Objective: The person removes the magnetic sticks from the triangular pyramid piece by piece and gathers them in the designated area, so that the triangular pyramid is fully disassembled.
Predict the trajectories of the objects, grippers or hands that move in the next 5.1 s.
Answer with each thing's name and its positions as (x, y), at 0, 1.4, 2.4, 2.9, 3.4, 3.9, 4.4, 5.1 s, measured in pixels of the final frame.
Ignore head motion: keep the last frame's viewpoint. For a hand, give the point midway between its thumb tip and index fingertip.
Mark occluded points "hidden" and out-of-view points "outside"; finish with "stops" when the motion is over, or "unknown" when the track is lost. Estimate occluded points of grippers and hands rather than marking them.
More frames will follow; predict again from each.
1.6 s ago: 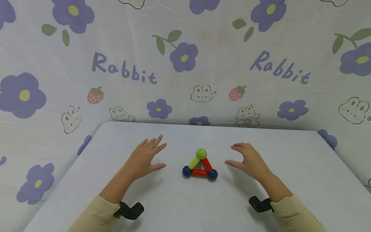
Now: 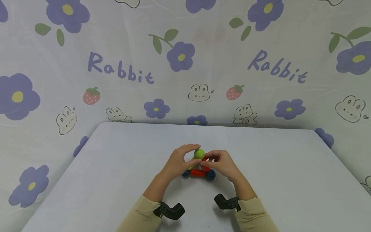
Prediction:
green magnetic ball: (199, 154) (199, 154) (195, 152) (189, 152) (183, 151) (177, 153) (174, 159) (173, 162)
yellow-green magnetic stick: (191, 166) (192, 166) (190, 165) (187, 166) (183, 165) (180, 166) (183, 170) (182, 171)
left hand: (202, 150) (204, 151) (200, 149) (194, 148) (189, 147) (183, 148) (180, 154) (179, 157)
right hand: (203, 156) (203, 157) (204, 157) (208, 157) (215, 157) (220, 159) (227, 161) (229, 163)

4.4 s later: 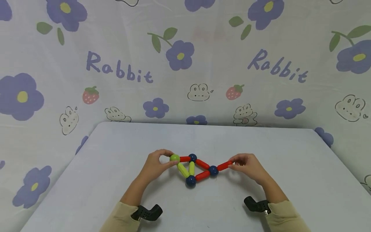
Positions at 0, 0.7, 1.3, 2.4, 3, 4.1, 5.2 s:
green magnetic ball: (174, 159) (173, 162) (173, 167) (174, 169) (176, 170) stops
yellow-green magnetic stick: (183, 170) (182, 172) (184, 175) (185, 176) stops
left hand: (180, 154) (179, 157) (179, 162) (179, 164) (181, 165) stops
right hand: (228, 160) (230, 163) (232, 166) (232, 168) (233, 166) (228, 163) (207, 162)

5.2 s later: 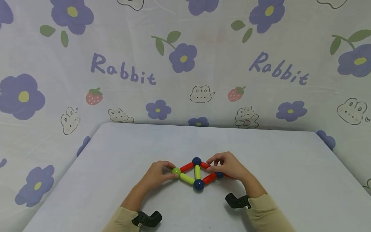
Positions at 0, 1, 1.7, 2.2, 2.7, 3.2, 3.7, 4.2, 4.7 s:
right hand: (208, 162) (195, 167) (189, 172) (188, 173) (187, 173) (189, 173) (189, 173) (187, 164) (186, 163)

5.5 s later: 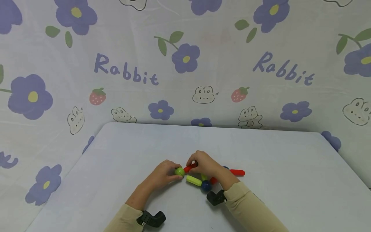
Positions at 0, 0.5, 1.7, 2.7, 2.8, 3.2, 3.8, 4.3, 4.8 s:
green magnetic ball: (180, 172) (180, 172) (173, 168) (169, 144) (167, 144) (166, 145) (167, 145) (165, 147) (164, 147)
left hand: (186, 168) (186, 168) (179, 163) (174, 141) (173, 142) stops

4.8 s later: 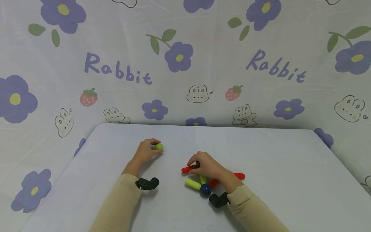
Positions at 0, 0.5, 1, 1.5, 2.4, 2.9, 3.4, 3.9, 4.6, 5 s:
left hand: (167, 144) (167, 144) (166, 144) (166, 144) (187, 162) (198, 176) (203, 182) (202, 182) (203, 182) (198, 180)
right hand: (191, 165) (198, 164) (205, 171) (206, 176) (207, 182) stops

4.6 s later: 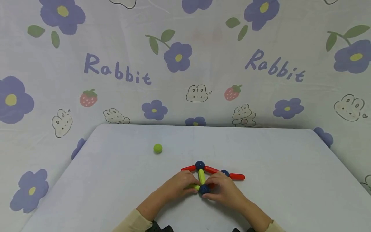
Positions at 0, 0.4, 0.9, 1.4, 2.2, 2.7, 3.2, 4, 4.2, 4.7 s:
yellow-green magnetic stick: (194, 187) (189, 185) (171, 175) (139, 165) (129, 162) stops
left hand: (202, 182) (197, 180) (178, 171) (151, 161) (141, 158) (142, 157) (141, 158) (173, 158) (185, 160) (197, 163)
right hand: (205, 183) (206, 183) (205, 184) (206, 183) (206, 183) (206, 183) (206, 165) (204, 161) stops

